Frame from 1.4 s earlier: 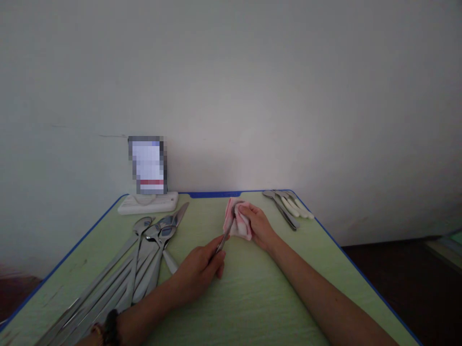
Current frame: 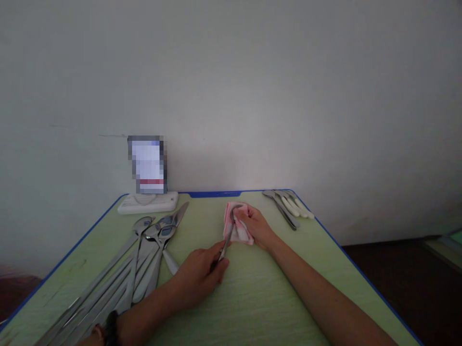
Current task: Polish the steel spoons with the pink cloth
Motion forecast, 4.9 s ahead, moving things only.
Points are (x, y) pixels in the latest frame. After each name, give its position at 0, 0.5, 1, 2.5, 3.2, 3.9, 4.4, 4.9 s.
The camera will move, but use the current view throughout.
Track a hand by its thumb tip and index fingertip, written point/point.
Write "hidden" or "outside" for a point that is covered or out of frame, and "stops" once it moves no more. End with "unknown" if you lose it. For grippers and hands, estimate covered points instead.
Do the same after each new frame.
steel spoon: (227, 241) (227, 242) (228, 242) (228, 244) (235, 239) (234, 234) stops
left hand: (227, 261)/(230, 261) (227, 261)/(230, 262) (227, 261)/(230, 262) (229, 263)/(230, 262) (232, 267)/(222, 278) (232, 266)/(228, 274) stops
right hand: (234, 210)/(233, 211) (234, 211)/(233, 213) (234, 211)/(233, 215) (234, 210)/(234, 217) (242, 202)/(242, 208) (239, 209)/(237, 215) (240, 205)/(239, 211) (236, 210)/(238, 214)

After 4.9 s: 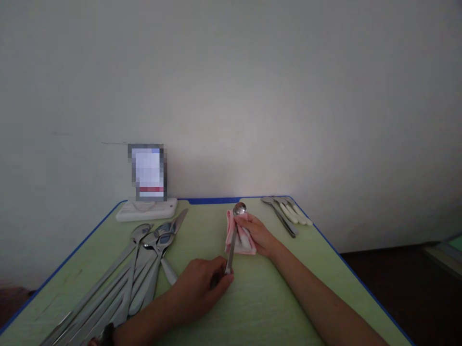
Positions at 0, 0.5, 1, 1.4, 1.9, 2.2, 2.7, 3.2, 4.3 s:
steel spoon: (233, 242) (230, 241) (231, 245) (234, 242) (214, 234) (206, 241) (209, 241) stops
pink cloth: (241, 235) (240, 233) (239, 228) (239, 229) (237, 238) (234, 243) (236, 240) stops
left hand: (231, 275)/(223, 284) (224, 270)/(218, 282) (226, 277)/(215, 287) (231, 288)/(232, 272) (198, 253)/(215, 234) (205, 235)/(213, 237) (210, 236)/(216, 254) (212, 239)/(217, 256) (213, 240)/(220, 253)
right hand: (235, 218)/(236, 222) (237, 214)/(232, 218) (240, 210)/(237, 212) (240, 210)/(236, 213) (233, 219)/(228, 223) (228, 226)/(225, 230) (232, 219)/(227, 225) (236, 216)/(228, 216) (235, 221)/(229, 220)

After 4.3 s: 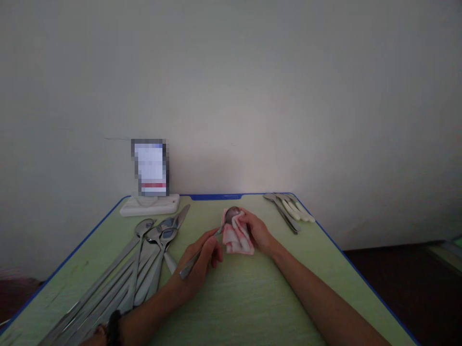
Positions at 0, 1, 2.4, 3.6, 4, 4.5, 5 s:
steel spoon: (212, 238) (212, 242) (214, 243) (228, 239) stops
pink cloth: (237, 234) (236, 231) (238, 229) (243, 222) stops
left hand: (216, 235)/(223, 248) (218, 239)/(223, 261) (217, 239)/(227, 250) (226, 251)/(231, 251) (227, 256)/(231, 258) stops
right hand: (238, 217)/(232, 215) (236, 210)/(237, 214) (233, 220)/(232, 222) (241, 206)/(235, 214) (237, 213)/(233, 215) (239, 215)/(235, 213) (237, 212)/(233, 216)

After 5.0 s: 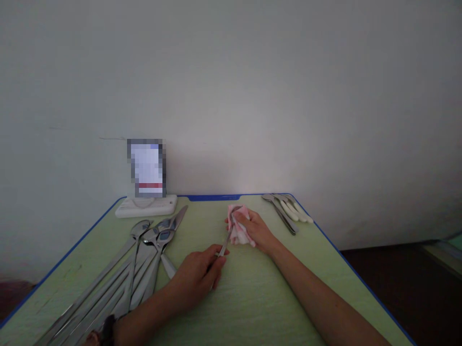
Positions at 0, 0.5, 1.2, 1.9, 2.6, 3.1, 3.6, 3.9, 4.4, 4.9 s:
left hand: (225, 257)/(228, 260) (224, 258)/(227, 263) (226, 260)/(228, 263) (228, 263)/(229, 266) (228, 265)/(228, 267) (228, 266)/(226, 270) (227, 264)/(229, 264) (228, 277)/(233, 254) (228, 274)/(232, 258) (227, 274)/(230, 263)

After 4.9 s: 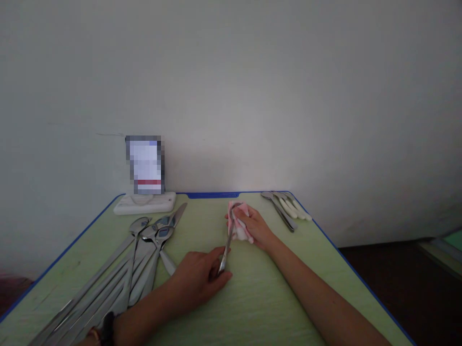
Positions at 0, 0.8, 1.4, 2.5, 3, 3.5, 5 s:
steel spoon: (228, 241) (227, 242) (227, 241) (223, 237) (223, 238) (222, 233) (213, 237)
left hand: (226, 271)/(229, 260) (224, 271)/(228, 258) (220, 271)/(227, 258) (221, 255)/(225, 244) (220, 253)/(227, 240) (219, 249)/(225, 236) (217, 242)/(222, 232)
right hand: (234, 209)/(232, 210) (234, 209)/(232, 211) (235, 209)/(232, 211) (237, 204)/(227, 218) (240, 203)/(235, 210) (235, 205)/(226, 217) (235, 209)/(232, 217)

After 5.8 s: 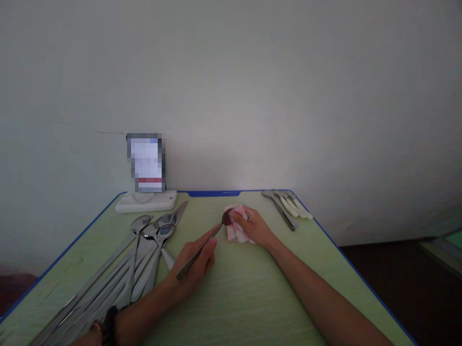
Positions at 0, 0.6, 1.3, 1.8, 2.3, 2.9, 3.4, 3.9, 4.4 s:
steel spoon: (206, 243) (207, 245) (206, 250) (204, 249) (201, 243) (196, 229) (196, 226) (200, 223) (203, 225)
pink cloth: (239, 225) (238, 226) (237, 228) (237, 231) (238, 233) (234, 239) (232, 240) (230, 242) (233, 248)
left hand: (217, 236)/(224, 232) (216, 237)/(221, 229) (219, 241)/(222, 230) (218, 240)/(221, 232) (218, 238)/(222, 243) (215, 233)/(215, 230) (211, 229)/(213, 236) (210, 227)/(213, 229) (211, 229)/(215, 238)
right hand: (232, 212)/(228, 217) (230, 216)/(230, 220) (229, 218)/(232, 225) (229, 221)/(232, 228) (229, 224)/(229, 231) (222, 228)/(222, 235) (220, 230)/(221, 237) (219, 232)/(219, 238) (220, 241)/(219, 244)

